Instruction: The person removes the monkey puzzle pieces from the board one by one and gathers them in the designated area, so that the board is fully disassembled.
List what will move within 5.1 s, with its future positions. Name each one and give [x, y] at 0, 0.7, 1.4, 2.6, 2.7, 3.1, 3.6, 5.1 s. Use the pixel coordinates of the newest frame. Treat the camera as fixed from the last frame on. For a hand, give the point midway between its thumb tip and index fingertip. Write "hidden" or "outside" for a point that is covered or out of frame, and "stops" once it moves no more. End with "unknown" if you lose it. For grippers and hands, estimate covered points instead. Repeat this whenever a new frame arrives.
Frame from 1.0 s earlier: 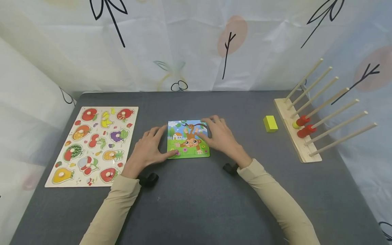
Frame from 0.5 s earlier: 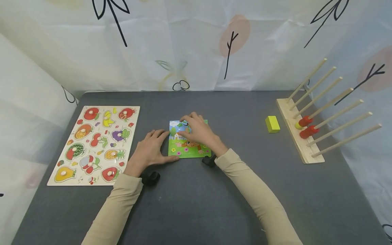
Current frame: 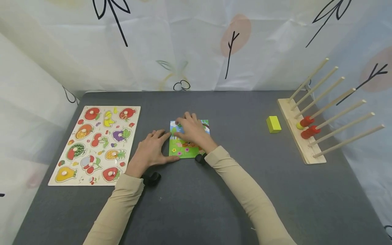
puzzle corner piece with sky and leaves: [177, 128] [177, 128] [177, 128] [177, 128] [177, 128] [178, 128] [180, 126] [215, 119]
right hand: [173, 129] [172, 130] [172, 131] [174, 131] [173, 131] [172, 131] [176, 128] [213, 118]

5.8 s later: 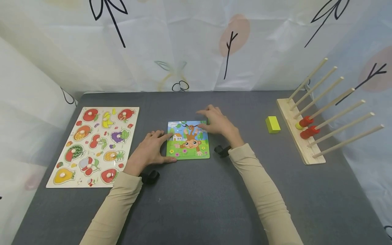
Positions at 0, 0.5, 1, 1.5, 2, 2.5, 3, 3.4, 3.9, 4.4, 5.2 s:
puzzle edge piece with monkey legs: [188, 128] [188, 128] [186, 128] [186, 128] [186, 129] [186, 129] [187, 128] [188, 128] [198, 122] [221, 117] [227, 119]
right hand: [196, 119] [180, 129] [179, 132] [180, 128] [180, 129] [181, 129] [182, 128] [183, 128] [197, 120] [221, 114] [228, 117]

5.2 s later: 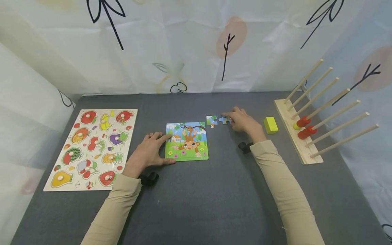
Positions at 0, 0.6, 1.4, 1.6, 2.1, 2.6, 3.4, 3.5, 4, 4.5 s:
right hand: [226, 118] [225, 117] [201, 126] [196, 131] [192, 136] [191, 134] [192, 132] [192, 131] [193, 132] [194, 129]

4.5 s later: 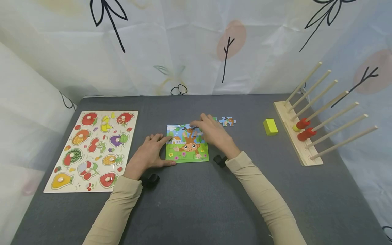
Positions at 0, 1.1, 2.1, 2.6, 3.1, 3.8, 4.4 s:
puzzle corner piece with branch: [198, 131] [242, 120] stops
right hand: [195, 130] [240, 118] [240, 119] [221, 122] [193, 127] [171, 145] [170, 145]

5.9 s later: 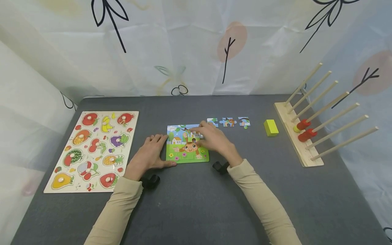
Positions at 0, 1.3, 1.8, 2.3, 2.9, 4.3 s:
puzzle edge piece with house: [194, 137] [215, 136] stops
right hand: [192, 137] [213, 137] [205, 136] [187, 140] [180, 144] [181, 145]

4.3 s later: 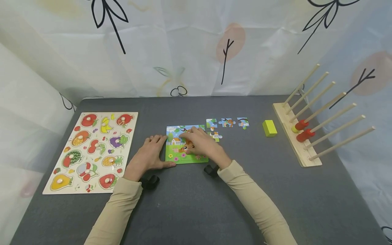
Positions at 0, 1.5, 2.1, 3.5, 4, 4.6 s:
puzzle piece with monkey face: [187, 144] [187, 144] [190, 141] [229, 136] [228, 136] hidden
right hand: [181, 146] [184, 142] [188, 138] [226, 134] [227, 134] [213, 136]

